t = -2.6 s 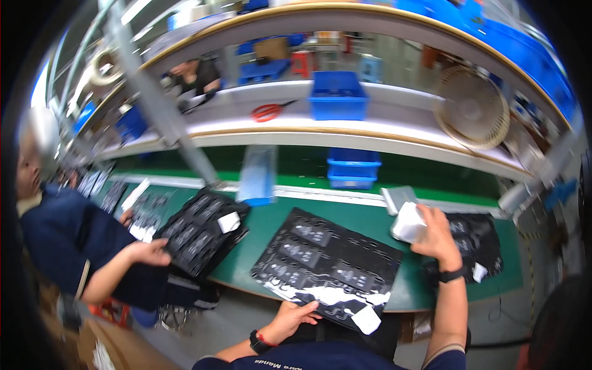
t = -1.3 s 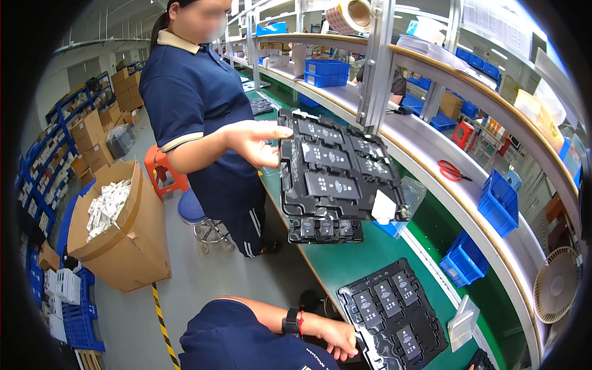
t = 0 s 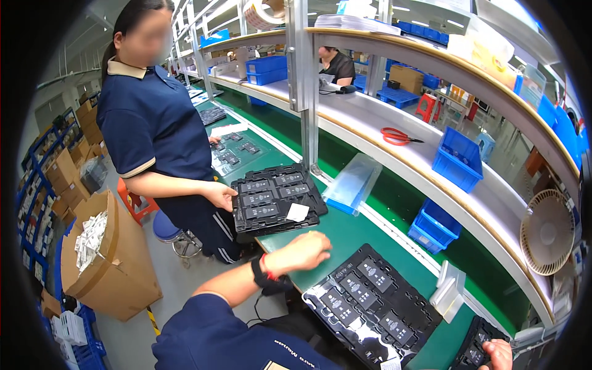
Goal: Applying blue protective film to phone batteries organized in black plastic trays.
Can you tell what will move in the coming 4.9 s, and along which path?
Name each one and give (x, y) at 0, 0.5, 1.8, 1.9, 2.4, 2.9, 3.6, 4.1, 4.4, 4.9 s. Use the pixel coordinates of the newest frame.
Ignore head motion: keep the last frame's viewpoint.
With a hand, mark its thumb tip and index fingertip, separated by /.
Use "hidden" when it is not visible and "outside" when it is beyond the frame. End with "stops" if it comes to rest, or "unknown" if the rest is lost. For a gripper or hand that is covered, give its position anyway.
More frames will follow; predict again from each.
clear backing sheet of blue films: hidden (350, 186) (356, 184) (362, 191) (421, 279) (420, 287) (410, 286) (420, 267) (404, 286) (410, 280)
left hand: (327, 259)/(329, 250) (339, 204)/(338, 202) (338, 198)/(344, 196) (353, 216)/(362, 212) (388, 305)/(405, 301) (399, 273)/(417, 248) (382, 309)/(412, 292) (397, 275)/(416, 262) (396, 283)/(418, 270) (400, 273)/(406, 273)
right hand: (487, 364)/(495, 344) outside/(502, 361) (444, 331)/(454, 320) (430, 328)/(439, 315) (418, 311)/(437, 300) (421, 311)/(437, 302) (412, 304)/(422, 291) (419, 304)/(441, 303) (407, 304)/(417, 298) (401, 339)/(421, 330)

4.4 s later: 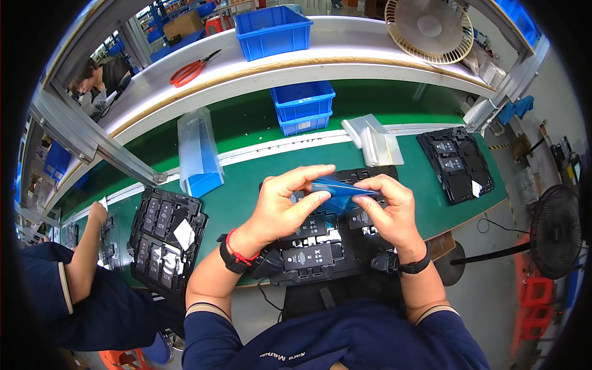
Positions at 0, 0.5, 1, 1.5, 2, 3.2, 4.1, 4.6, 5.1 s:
clear backing sheet of blue films: (335, 191) (333, 180) (328, 172) (332, 191) (283, 156) (292, 168) stops
blue protective film strip: hidden hidden hidden (360, 220) (379, 200) (366, 216) (359, 217) (367, 215) (366, 217)
left hand: (325, 198)/(330, 165) (316, 186)/(323, 179) (308, 180)/(313, 173) (340, 217)/(342, 216) (282, 164)/(281, 158) (284, 168)/(285, 148) stops
right hand: (356, 201)/(358, 187) (386, 229)/(395, 206) (376, 275)/(373, 258) (374, 222)/(377, 213) (398, 203)/(400, 205) (379, 209)/(383, 212) (378, 215)/(381, 215) (382, 205)/(386, 207) (380, 209)/(383, 211)

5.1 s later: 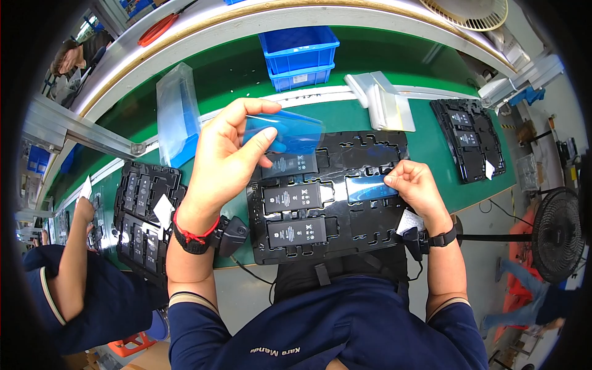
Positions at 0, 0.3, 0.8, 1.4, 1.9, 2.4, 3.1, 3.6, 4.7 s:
clear backing sheet of blue films: (287, 132) (287, 133) (287, 130) (289, 131) (312, 162) (221, 110) (152, 99) (153, 97) (266, 101)
blue protective film strip: (370, 188) (370, 188) (369, 188) (369, 188) (355, 190) stops
blue protective film strip: hidden hidden hidden hidden hidden (310, 139) (284, 160) (285, 162) (287, 164)
left hand: (274, 132)/(279, 109) (275, 132)/(279, 108) (275, 133)/(279, 109) (277, 135)/(282, 110) (308, 160)/(304, 105) (263, 134)/(250, 134) (138, 95)/(126, 66) (139, 97)/(125, 67) (244, 119)/(250, 79)
right hand: (387, 181)/(390, 183) (385, 181)/(390, 185) (383, 180)/(389, 185) (390, 177)/(403, 169) (344, 169)/(347, 154) (348, 147)/(353, 143) (308, 149)/(315, 152) (308, 151)/(315, 154) (297, 138)/(316, 89)

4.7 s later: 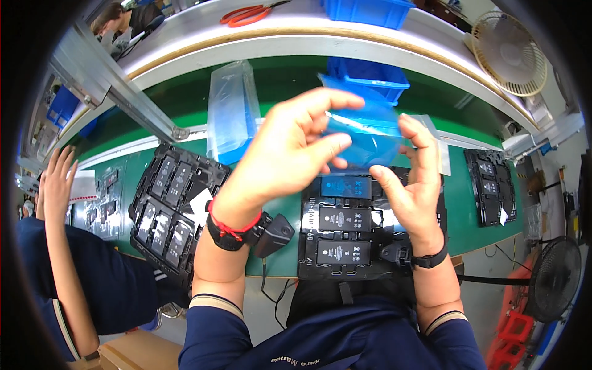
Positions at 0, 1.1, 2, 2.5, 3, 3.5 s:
clear backing sheet of blue films: (363, 128) (289, 82) (306, 92) (312, 87) (394, 150) hidden
blue protective film strip: hidden (350, 212) (343, 222) (342, 214) (343, 220) (343, 220)
left hand: (348, 139)/(357, 103) (278, 81)/(280, 69) (293, 95)/(297, 79) (300, 86)/(303, 72) (380, 145)/(390, 120) (408, 161)/(413, 152)
right hand: (375, 167)/(403, 128) (372, 207)/(375, 212) (359, 216)/(364, 220) (360, 214)/(365, 214) (399, 175)/(409, 154) (428, 177)/(436, 172)

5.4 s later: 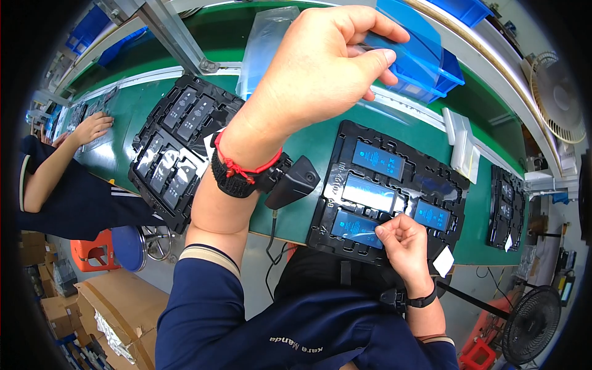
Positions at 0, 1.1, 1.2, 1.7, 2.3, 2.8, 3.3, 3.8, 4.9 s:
black tray with four batteries: (393, 199) (393, 199) (393, 199) (393, 199) (393, 199) (393, 199) (393, 199) (404, 206) (495, 202)
clear backing sheet of blue films: (405, 48) (412, 57) (412, 58) (414, 59) (416, 61) (418, 59) (413, 52) (406, 49) (414, 72)
blue protective film strip: (432, 216) (432, 216) (432, 216) (432, 216) (432, 216) (432, 216) (428, 215) (430, 214) (498, 222)
blue protective film strip: (377, 159) (377, 159) (377, 159) (377, 159) (377, 159) (377, 159) (373, 159) (370, 157) (483, 171)
blue protective film strip: (368, 193) (368, 193) (368, 193) (368, 193) (368, 193) (368, 193) (362, 192) (358, 189) (495, 172)
blue protective film strip: (358, 228) (352, 246) (354, 241) (355, 229) (354, 229) (354, 229) (349, 227) (342, 222) (504, 172)
left hand: (403, 56)/(408, 44) (401, 65)/(408, 51) (402, 65)/(408, 51) (404, 63)/(411, 49) (404, 64)/(411, 51) (405, 64)/(412, 51) (393, 62)/(401, 47) (382, 67)/(390, 50) (385, 86)/(393, 35)
right hand: (378, 229)/(382, 235) (376, 253)/(379, 250) (378, 249)/(382, 248) (379, 229)/(384, 234) (376, 229)/(380, 234) (375, 231)/(387, 222) (453, 227)/(462, 220) (462, 230)/(465, 225) (501, 254)/(499, 252)

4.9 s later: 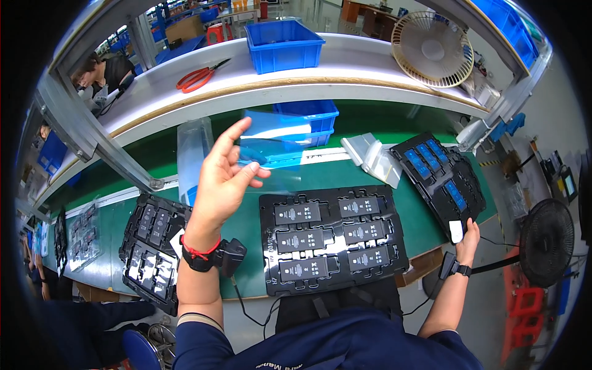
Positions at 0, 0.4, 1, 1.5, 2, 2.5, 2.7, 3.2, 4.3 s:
clear backing sheet of blue films: (275, 142) (308, 180) (327, 206) (282, 162) (289, 166) (291, 167) (292, 165) (316, 183) (333, 211)
blue protective film strip: hidden hidden (339, 209) (364, 204) (360, 207) stops
left hand: (258, 165)/(251, 123) (288, 182)/(289, 169) (313, 206)/(301, 212) (260, 167)/(260, 156) (266, 169)/(267, 155) (267, 172)/(268, 158) (268, 170)/(269, 156) (297, 188)/(300, 157) (320, 222)/(338, 181)
right hand: (472, 219)/(470, 217) (422, 195)/(426, 186) (356, 209)/(359, 203) (376, 197)/(379, 199) (370, 199)/(376, 202) (368, 202)/(372, 204) (368, 201)/(371, 204) (354, 206)/(366, 183) (353, 220)/(358, 211)

